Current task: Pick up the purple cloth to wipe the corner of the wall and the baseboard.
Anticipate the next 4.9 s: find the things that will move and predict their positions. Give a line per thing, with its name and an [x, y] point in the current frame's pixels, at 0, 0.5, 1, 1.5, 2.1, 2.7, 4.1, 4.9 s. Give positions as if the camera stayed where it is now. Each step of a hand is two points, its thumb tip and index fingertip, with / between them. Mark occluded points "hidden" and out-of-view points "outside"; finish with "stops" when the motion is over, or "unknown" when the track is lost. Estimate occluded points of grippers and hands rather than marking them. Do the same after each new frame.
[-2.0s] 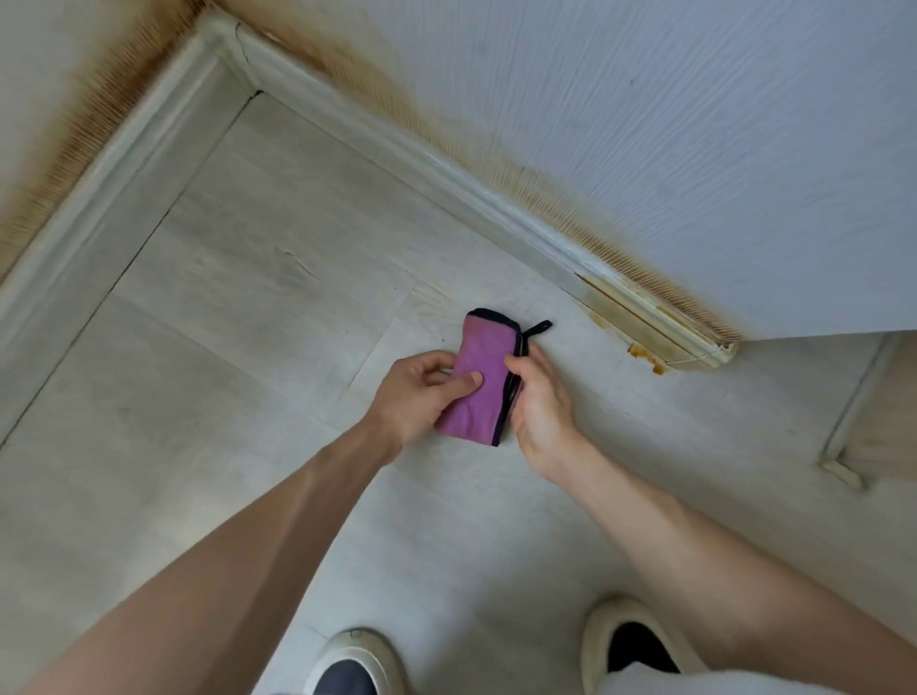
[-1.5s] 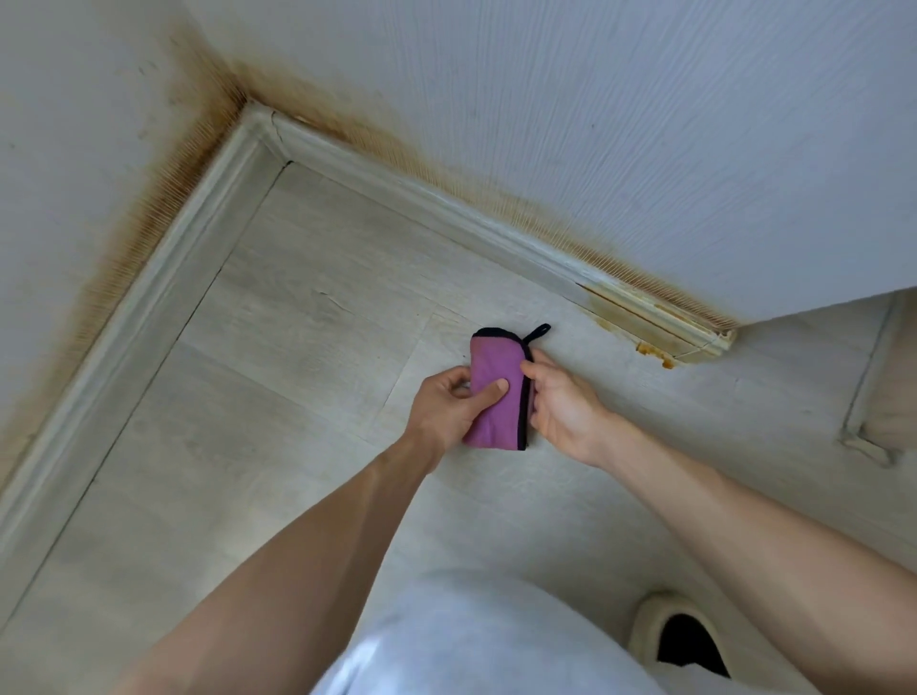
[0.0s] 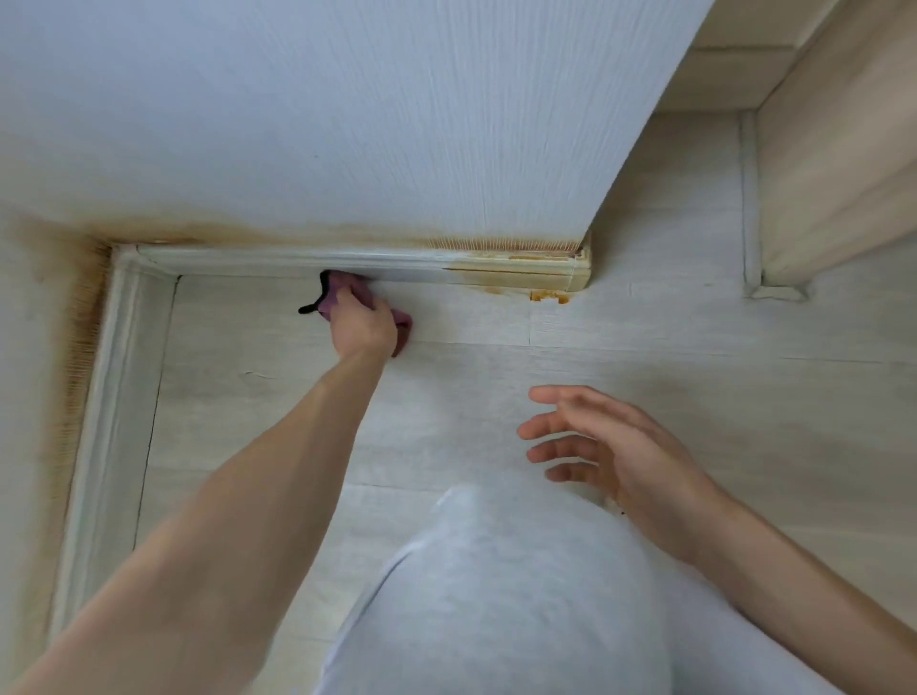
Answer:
purple cloth with black trim: [358, 301] [464, 295] [419, 317] [457, 309] [500, 293] [463, 270] [556, 283] [539, 281]
left hand: [377, 297]/[364, 301] [490, 322]/[479, 317] [407, 301]/[413, 325] [454, 329]/[463, 336] [472, 291]/[463, 284] [442, 266]/[462, 280] [555, 272]/[552, 280] [535, 273]/[534, 266]
right hand: [563, 404]/[537, 399] [644, 400]/[613, 388] [764, 513]/[838, 500] [581, 395]/[562, 342] [569, 399]/[562, 360] [546, 379]/[539, 347] [566, 397]/[559, 367] [580, 402]/[575, 371]

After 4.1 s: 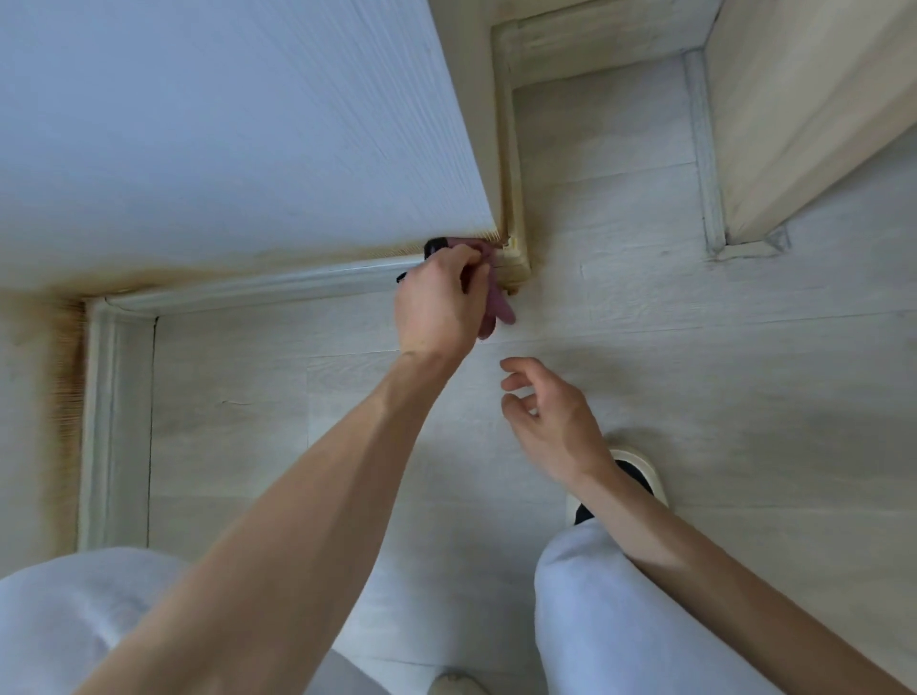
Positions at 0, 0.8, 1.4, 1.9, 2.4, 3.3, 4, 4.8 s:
purple cloth with black trim: [480, 279] [464, 280] [478, 295] [474, 301] [468, 291] [409, 303] [421, 292] [442, 294]
left hand: [475, 269]/[477, 277] [456, 272]/[458, 265] [451, 279]/[453, 281] [446, 285]/[444, 287] [440, 274]/[440, 279] [387, 281]/[405, 289] [403, 268]/[410, 273] [420, 260]/[428, 261]
right hand: [509, 396]/[501, 365] [523, 400]/[519, 367] [524, 405]/[520, 374] [511, 404]/[505, 373] [529, 410]/[524, 378] [519, 419]/[513, 387] [535, 422]/[528, 392] [508, 430]/[499, 398]

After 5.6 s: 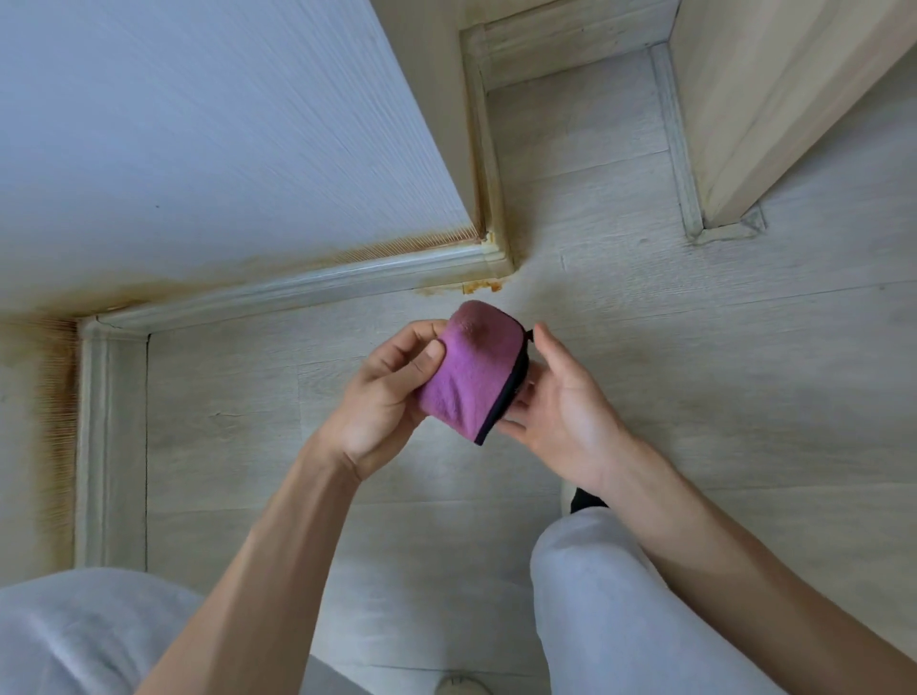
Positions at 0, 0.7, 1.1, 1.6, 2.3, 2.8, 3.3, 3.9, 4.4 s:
purple cloth with black trim: [476, 370] [457, 385] [429, 383] [253, 350] [309, 338] [416, 310] [208, 329] [254, 323] [270, 320]
left hand: [444, 348]/[461, 340] [451, 376]/[454, 380] [423, 369]/[433, 371] [242, 340]/[230, 344] [300, 339]/[299, 336] [404, 308]/[407, 313] [201, 330]/[199, 324] [250, 325]/[245, 321] [282, 331]/[275, 322]
right hand: [527, 330]/[480, 350] [485, 364]/[491, 337] [442, 379]/[443, 366] [465, 401]/[455, 395] [474, 411]/[460, 405] [473, 416]/[457, 410] [491, 429]/[479, 419] [494, 437]/[479, 427] [494, 441]/[479, 431]

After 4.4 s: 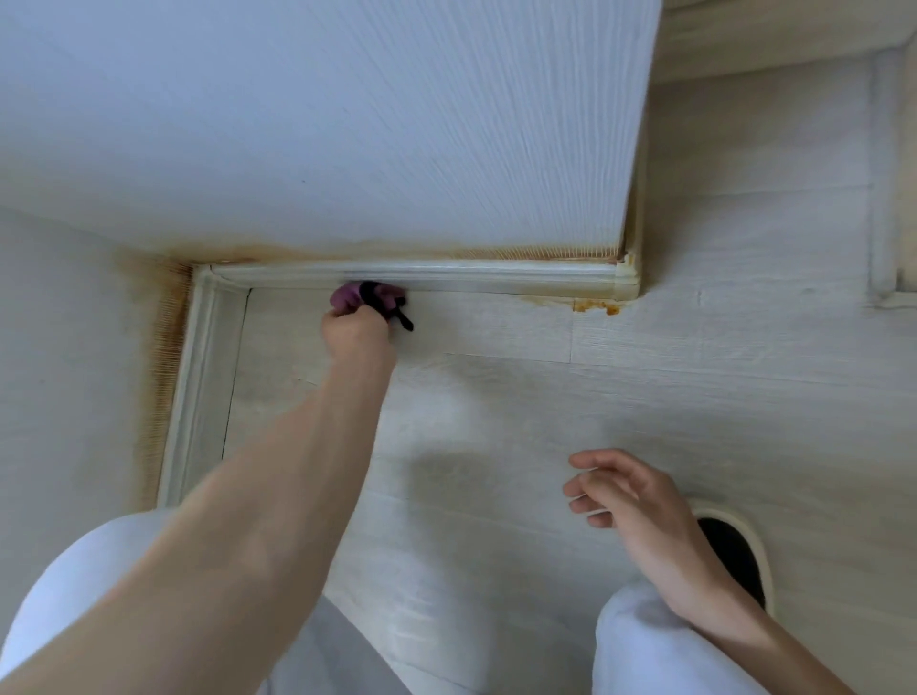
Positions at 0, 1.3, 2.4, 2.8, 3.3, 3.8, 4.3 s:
purple cloth with black trim: [368, 301] [532, 308] [521, 310] [555, 337] [689, 363] [752, 141] [656, 267]
left hand: [377, 314]/[372, 304] [524, 326]/[522, 327] [514, 320]/[510, 327] [546, 345]/[541, 356] [667, 419]/[664, 399] [575, 399]/[532, 296] [574, 396]/[532, 297]
right hand: [587, 484]/[572, 469] [583, 487]/[569, 474] [615, 496]/[601, 480] [614, 477]/[601, 465] [679, 369]/[675, 362] [761, 155]/[779, 133] [680, 304]/[655, 272]

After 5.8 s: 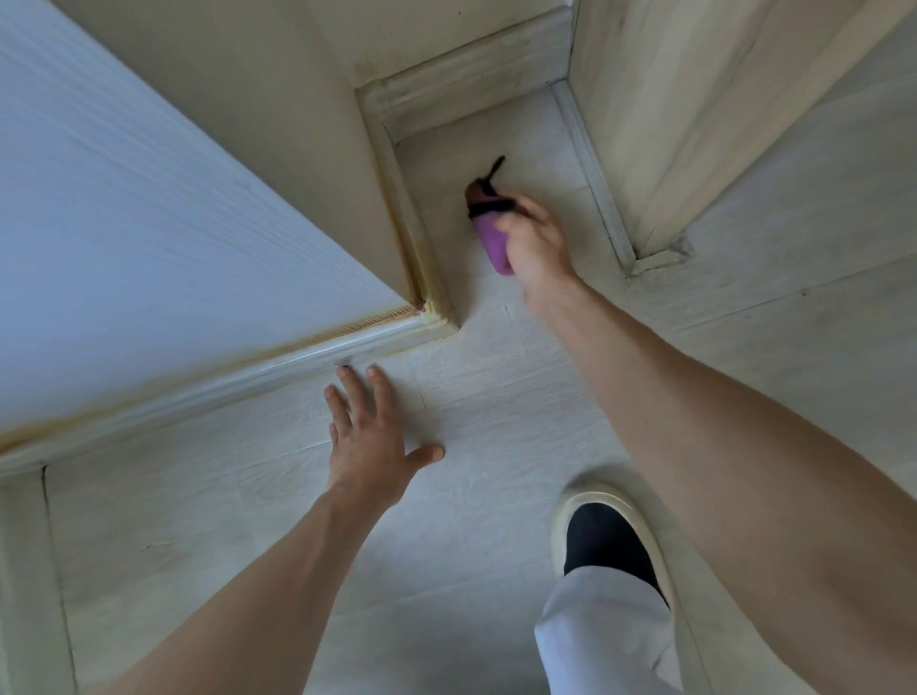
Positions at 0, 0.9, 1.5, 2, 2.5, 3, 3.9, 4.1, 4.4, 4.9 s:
purple cloth with black trim: [491, 226] [426, 231] [458, 291] [419, 246] [413, 237] [433, 281] [418, 242] [474, 278] [433, 397] [476, 362]
right hand: [502, 219]/[493, 189] [437, 241]/[423, 202] [465, 285]/[445, 255] [444, 256]/[416, 243] [437, 256]/[410, 236] [451, 286]/[419, 272] [440, 268]/[409, 242] [485, 274]/[458, 253] [445, 387]/[421, 370] [472, 349]/[469, 330]

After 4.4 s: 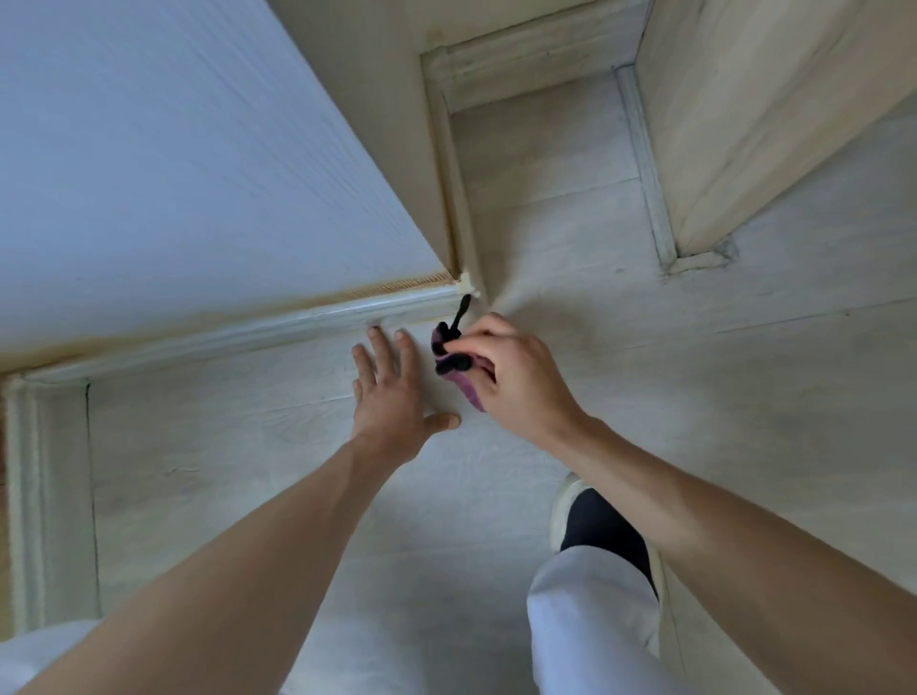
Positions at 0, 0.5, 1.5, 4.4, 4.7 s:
purple cloth with black trim: [458, 364] [504, 337] [491, 324] [456, 368] [453, 390]
left hand: [457, 416]/[396, 331] [457, 416]/[395, 330] [458, 417]/[394, 330] [417, 370]/[423, 372] [429, 396]/[448, 401]
right hand: [470, 357]/[450, 337] [502, 324]/[501, 305] [496, 317]/[513, 311] [476, 371]/[471, 341] [480, 408]/[466, 372]

